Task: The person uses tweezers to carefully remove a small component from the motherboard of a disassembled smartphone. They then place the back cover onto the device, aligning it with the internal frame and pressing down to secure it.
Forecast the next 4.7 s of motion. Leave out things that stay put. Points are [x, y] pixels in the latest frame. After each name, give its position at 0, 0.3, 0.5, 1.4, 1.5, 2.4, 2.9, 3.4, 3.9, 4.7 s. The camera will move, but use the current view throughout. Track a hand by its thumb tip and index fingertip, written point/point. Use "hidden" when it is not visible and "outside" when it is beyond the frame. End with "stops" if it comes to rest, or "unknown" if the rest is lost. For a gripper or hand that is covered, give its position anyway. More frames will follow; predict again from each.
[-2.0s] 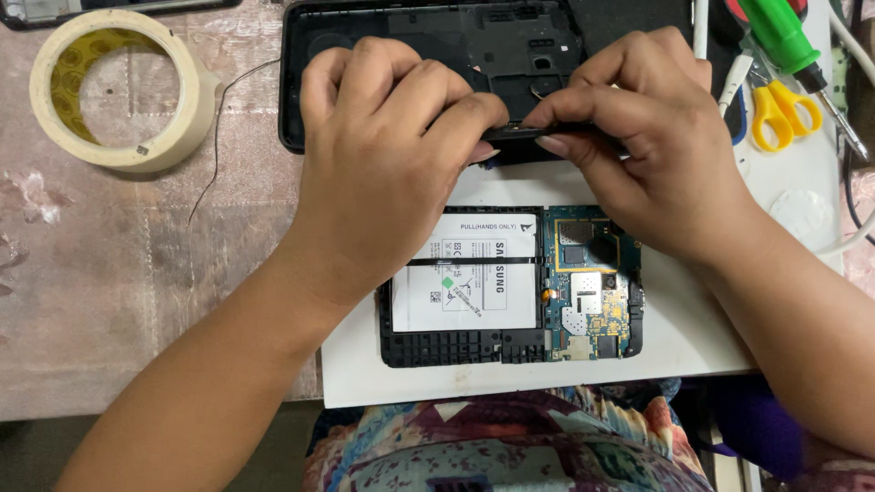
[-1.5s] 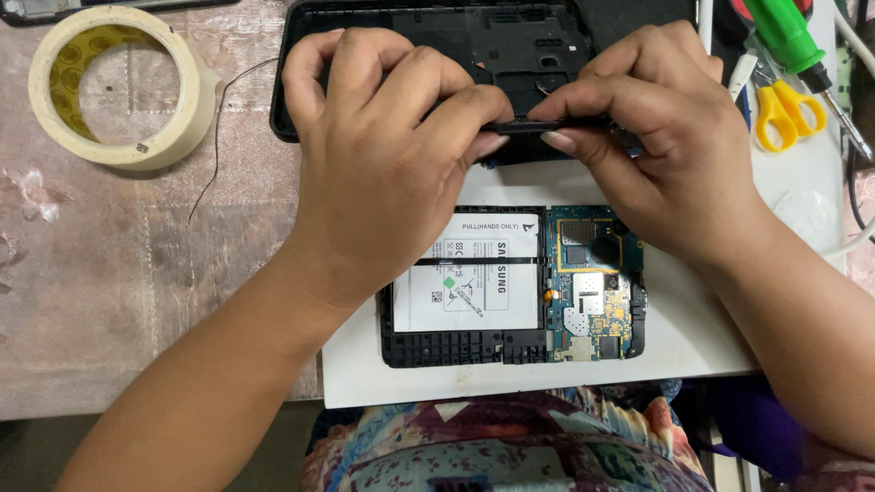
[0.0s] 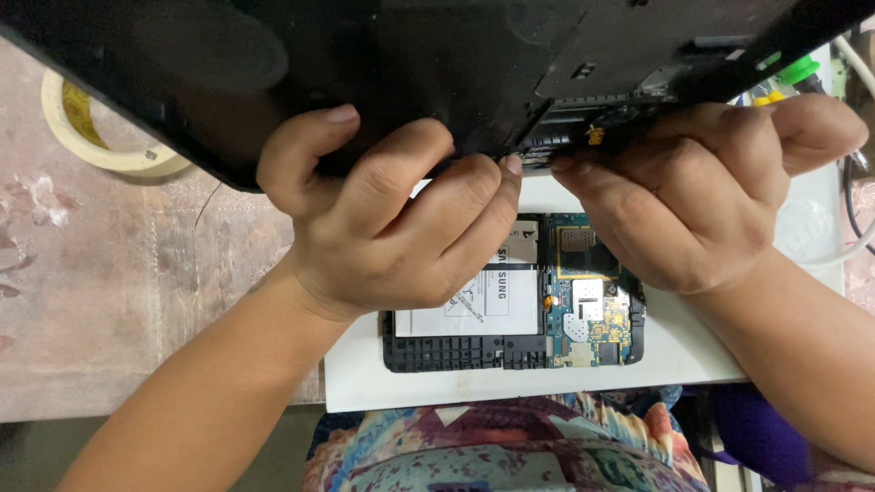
black Samsung back cover: [444, 68] [434, 64] [455, 60] [450, 82] [451, 82] [446, 86] [439, 85] [458, 51] [465, 25] [465, 17]
left hand: [453, 171]/[477, 188] [460, 161]/[482, 164] [473, 147]/[489, 141] [499, 184]/[495, 159] [499, 184]/[496, 159] [495, 186]/[493, 169] [492, 183]/[490, 167] [494, 164]/[494, 152] [486, 139]/[500, 129] outside
right hand: [568, 188]/[569, 154] [575, 166]/[565, 149] [575, 149]/[564, 144] [541, 188]/[543, 160] [541, 191]/[536, 164] [541, 195]/[535, 142] [640, 69]/[647, 47] [605, 74]/outside [631, 46]/outside [653, 29]/outside

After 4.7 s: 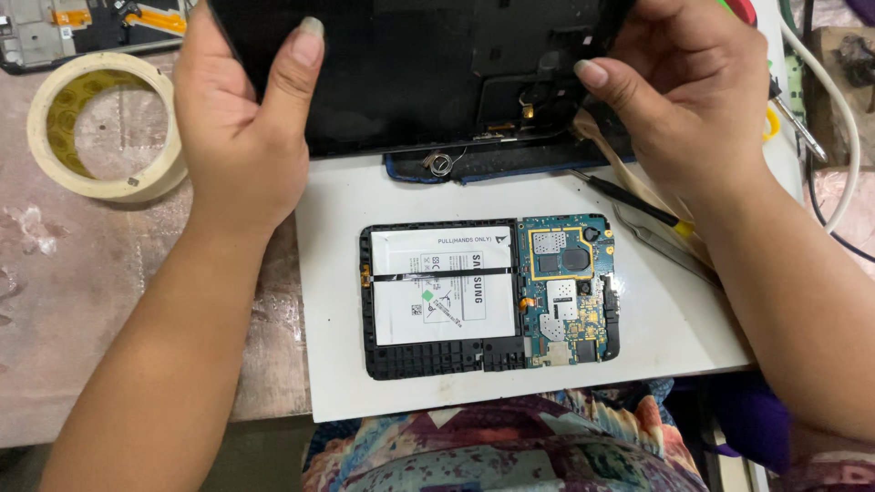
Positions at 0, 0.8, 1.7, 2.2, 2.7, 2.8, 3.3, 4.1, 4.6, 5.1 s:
black Samsung back cover: [417, 68] [333, 56] [354, 35] [446, 61] [470, 77] [470, 81] [466, 82] [467, 73] [446, 73] [447, 68]
left hand: [317, 38]/[298, 11] [201, 18]/[194, 3] [212, 4]/outside [308, 63]/[284, 56] [319, 82]/[295, 57] [323, 86]/[299, 62] [325, 91]/[291, 67] [319, 86]/[284, 60] [300, 71]/[290, 72] [297, 64]/[291, 69]
right hand: [583, 67]/[603, 12] outside outside [626, 117]/[649, 101] [784, 86]/[788, 85] [873, 55]/[855, 58] [708, 122]/[721, 113] [595, 146]/[604, 130] [612, 143]/[597, 144] [601, 174]/[606, 154]

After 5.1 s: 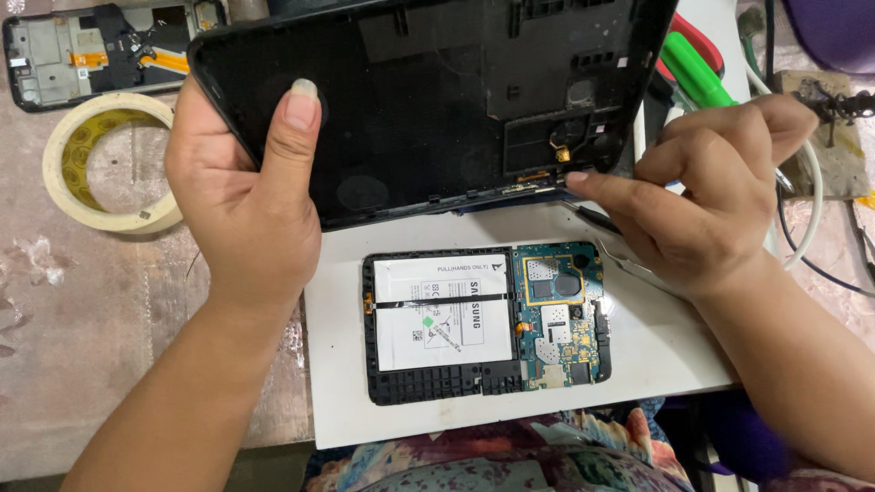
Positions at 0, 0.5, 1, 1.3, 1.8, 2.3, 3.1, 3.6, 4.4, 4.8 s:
black Samsung back cover: [437, 104] [440, 106] [461, 117] [502, 150] [493, 165] [477, 181] [485, 194] [489, 208] [488, 301] [482, 309]
left hand: [304, 101]/[299, 105] [304, 100]/[301, 96] [325, 101]/[319, 76] [380, 122]/[378, 103] [393, 147]/[395, 131] [376, 170]/[382, 154] [379, 190]/[387, 171] [382, 212]/[395, 194] [362, 326]/[403, 303] [361, 358]/[414, 331]
right hand: [580, 198]/[584, 180] [597, 195]/[593, 182] [613, 201]/[743, 99] [649, 154]/[714, 2] [605, 168]/[622, 97] [654, 255]/[667, 232] [678, 244]/[697, 210] [672, 244]/[732, 204] [641, 295]/[619, 303] [610, 344]/[598, 338]

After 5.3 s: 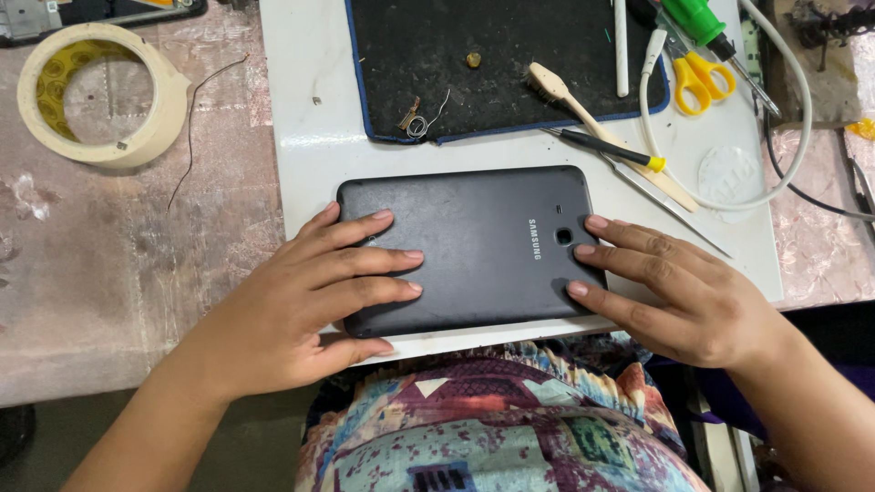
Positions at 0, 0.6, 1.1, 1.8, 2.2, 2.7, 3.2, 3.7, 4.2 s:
black Samsung back cover: [469, 251] [466, 239] [464, 244] [465, 254] [469, 270] [472, 293] [494, 319] [485, 343] [490, 342]
left hand: [391, 360]/[414, 293] [408, 326]/[414, 290] [419, 330]/[414, 275] [458, 299]/[398, 182] [466, 305]/[393, 192] [511, 285]/[422, 263] [517, 336]/[417, 332] [525, 360]/[435, 353] [534, 355]/[447, 341]
right hand: [599, 308]/[573, 281] [571, 328]/[569, 285] [547, 320]/[528, 174] [555, 320]/[514, 158] [562, 334]/[509, 169] [557, 321]/[566, 205] [685, 288]/[636, 274] [651, 310]/[615, 293] [586, 328]/[592, 311]

